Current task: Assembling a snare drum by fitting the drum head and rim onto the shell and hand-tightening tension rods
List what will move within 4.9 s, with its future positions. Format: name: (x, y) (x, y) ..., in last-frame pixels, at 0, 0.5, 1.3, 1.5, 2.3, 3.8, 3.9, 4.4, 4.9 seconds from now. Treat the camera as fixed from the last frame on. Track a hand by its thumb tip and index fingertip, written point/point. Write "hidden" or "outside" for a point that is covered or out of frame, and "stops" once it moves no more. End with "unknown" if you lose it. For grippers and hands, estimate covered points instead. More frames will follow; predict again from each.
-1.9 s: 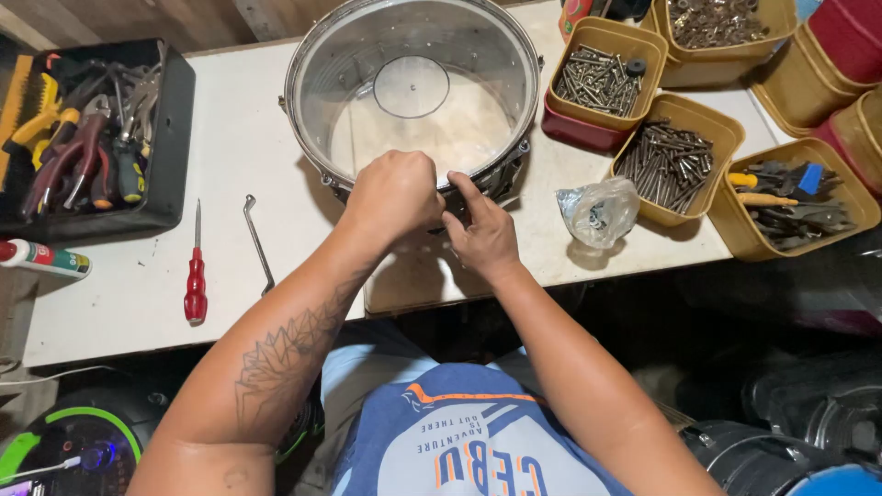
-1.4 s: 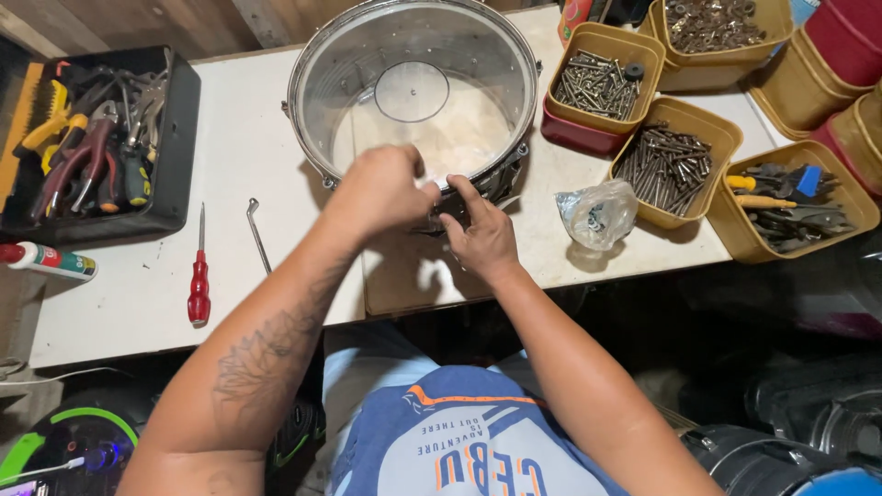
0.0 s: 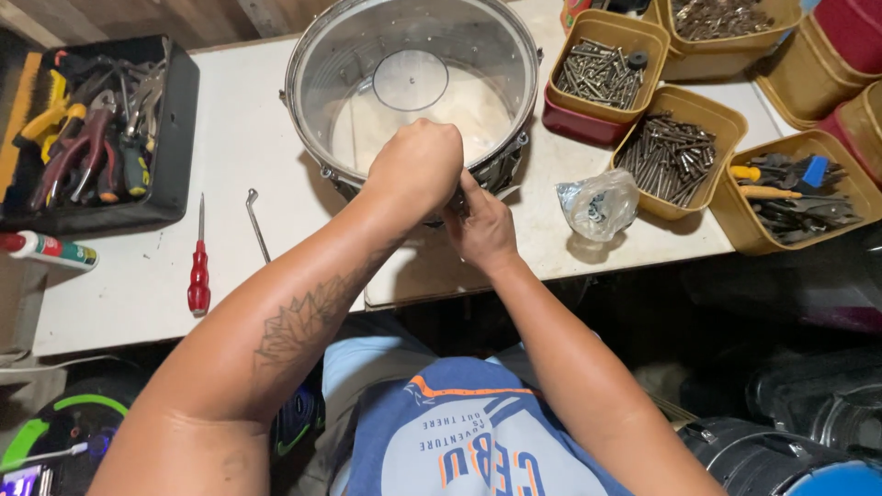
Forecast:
left hand: (438, 163)/(435, 172) (438, 201)/(440, 182) (435, 212)/(436, 194) (426, 185)/(398, 180) (422, 179)/(421, 189) (420, 194)/(431, 195) (409, 190)/(414, 190) (428, 197)/(434, 198) (431, 184)/(417, 184)

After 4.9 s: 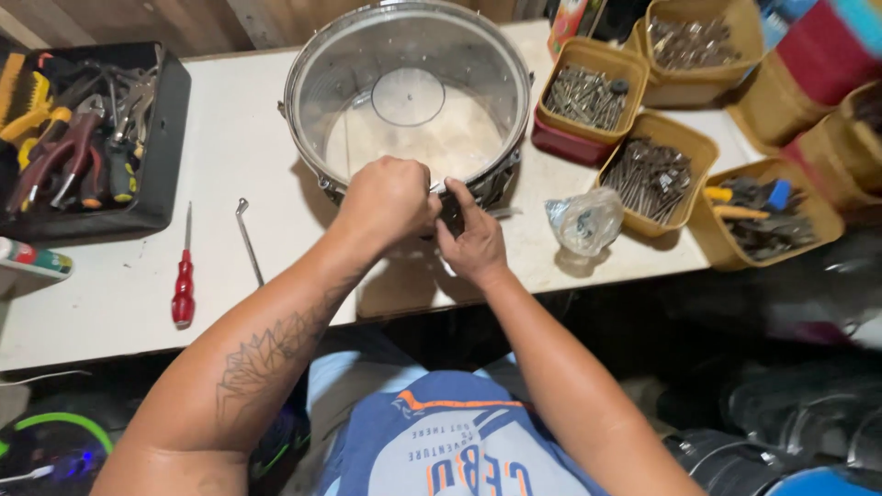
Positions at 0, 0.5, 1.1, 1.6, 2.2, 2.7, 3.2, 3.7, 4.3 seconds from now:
silver tension rod: (448, 267) (448, 267) (446, 256) (442, 256) (384, 224) (379, 215) (375, 213) (380, 215) (387, 217)
left hand: (430, 198)/(415, 197) (332, 230)/(337, 243) (358, 242)/(356, 240) stops
right hand: (437, 224)/(448, 178) (459, 272)/(461, 261) (489, 254)/(497, 245) (477, 252)/(487, 245) (430, 214)/(445, 206) (428, 209)/(435, 205) (418, 215)/(429, 207) (424, 213)/(434, 211) (414, 219)/(434, 209)

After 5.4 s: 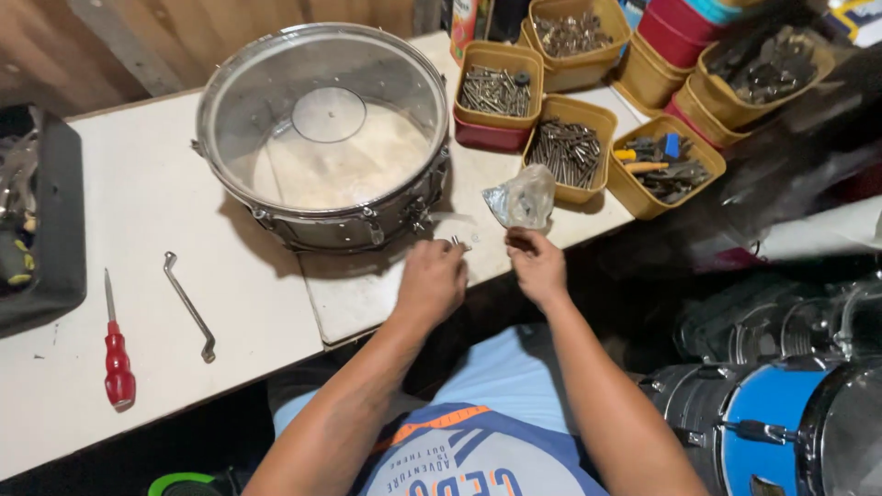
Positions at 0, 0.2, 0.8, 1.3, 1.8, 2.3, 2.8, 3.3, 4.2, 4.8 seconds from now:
silver tension rod: hidden hidden hidden hidden hidden hidden hidden (486, 250) (493, 226) (493, 226)
left hand: (463, 269)/(464, 251) (380, 268)/(382, 252) (316, 225)/(308, 207) (291, 254)/(279, 239) (340, 259)/(330, 242) (357, 240)/(348, 233) (407, 275)/(394, 262) (465, 282)/(453, 263) (367, 344)/(365, 331) (204, 313)/(191, 306)
right hand: (508, 248)/(509, 230) (527, 273)/(535, 255) (411, 294)/(405, 281) (419, 288)/(420, 278) (353, 258)/(357, 256) (370, 263)/(369, 255) (425, 306)/(428, 290) (495, 261)/(498, 256) unknown

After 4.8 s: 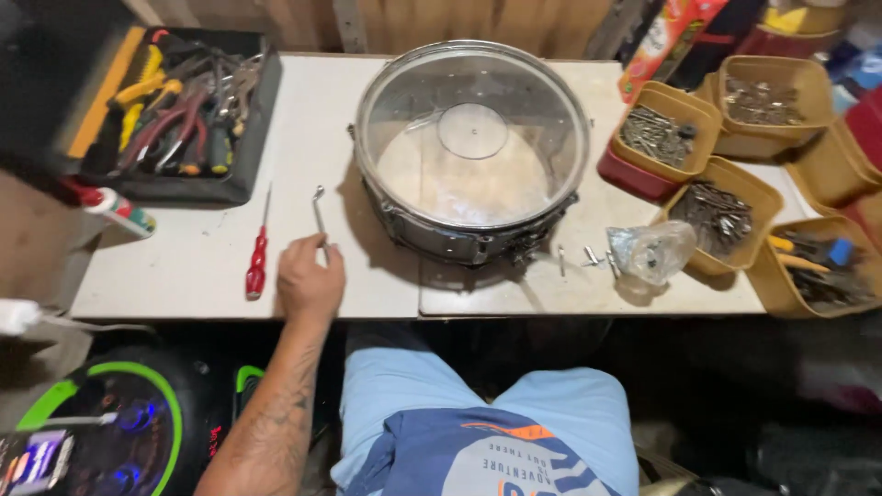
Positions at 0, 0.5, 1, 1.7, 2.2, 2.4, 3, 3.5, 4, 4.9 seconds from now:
T-shaped metal drum key: (591, 258) (591, 258) (591, 258) hidden hidden hidden (584, 249) (590, 226) (580, 219) (568, 209)
silver tension rod: (612, 265) (612, 265) (604, 260) (582, 237) (567, 222) (576, 217) hidden hidden hidden hidden
left hand: (331, 248)/(323, 238) (436, 275)/(437, 269) (376, 226)/(370, 218) (375, 228)/(373, 222) (376, 226)/(376, 218) (375, 225)/(374, 218) (415, 284)/(410, 273) (458, 317)/(455, 305) (486, 339)/(489, 323) (580, 332)/(582, 299)

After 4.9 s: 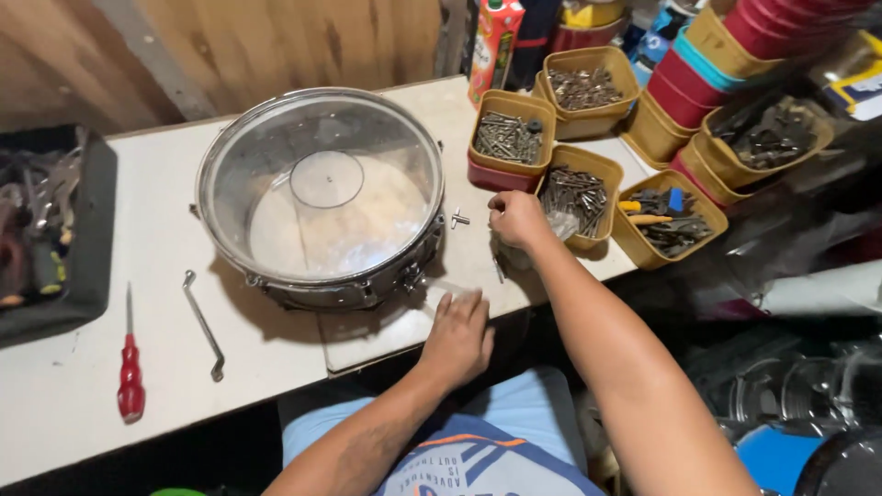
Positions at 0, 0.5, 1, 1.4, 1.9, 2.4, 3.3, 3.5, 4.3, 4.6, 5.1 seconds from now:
T-shaped metal drum key: (459, 219) (453, 222) (418, 330) hidden hidden hidden (250, 273) (249, 272) (245, 267) (244, 265) hidden
left hand: (493, 333)/(487, 302) (382, 394)/(377, 374) (412, 343)/(410, 319) (248, 284)/(251, 273) (233, 280)/(255, 267) (263, 247)/(257, 247) (248, 287)/(257, 264) (263, 267)/(260, 255) (243, 245)/(241, 241) (245, 284)/(258, 244) (269, 257)/(250, 252)
right hand: (493, 212)/(491, 204) (457, 228)/(459, 220) (425, 337)/(420, 329) (377, 308)/(369, 281) (386, 301)/(369, 263) stops

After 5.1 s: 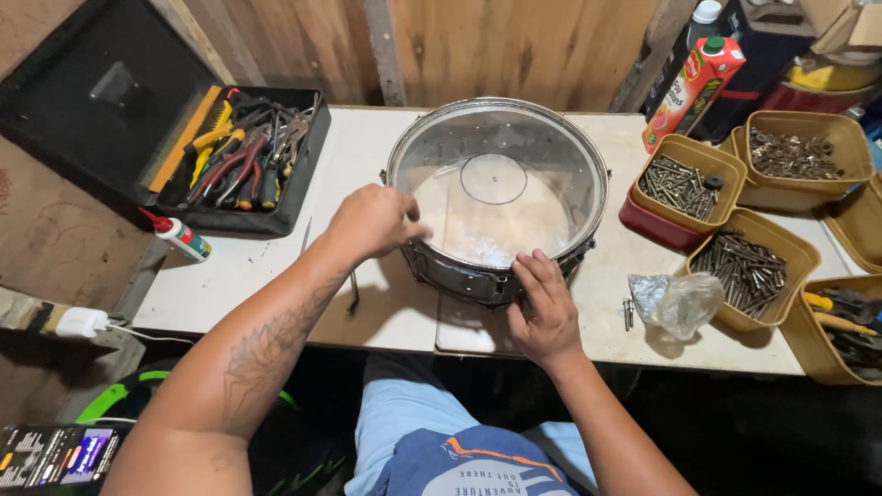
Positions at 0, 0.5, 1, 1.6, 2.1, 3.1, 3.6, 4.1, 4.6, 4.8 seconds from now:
left hand: (426, 229)/(412, 220) (408, 240)/(413, 241) (410, 229)/(395, 238) (414, 237)/(405, 243) (406, 224)/(398, 230) (396, 243)/(400, 235) (394, 247)/(424, 221) (425, 221)/(408, 222) (391, 213)/(389, 206) (490, 222)/(498, 210)
right hand: (515, 298)/(513, 265) (516, 298)/(512, 264) (518, 296)/(513, 263) (538, 291)/(514, 264) (538, 292)/(514, 265) (531, 297)/(516, 267) (529, 297)/(515, 266) (528, 299)/(515, 267) (514, 291)/(512, 266) (514, 293)/(513, 272)

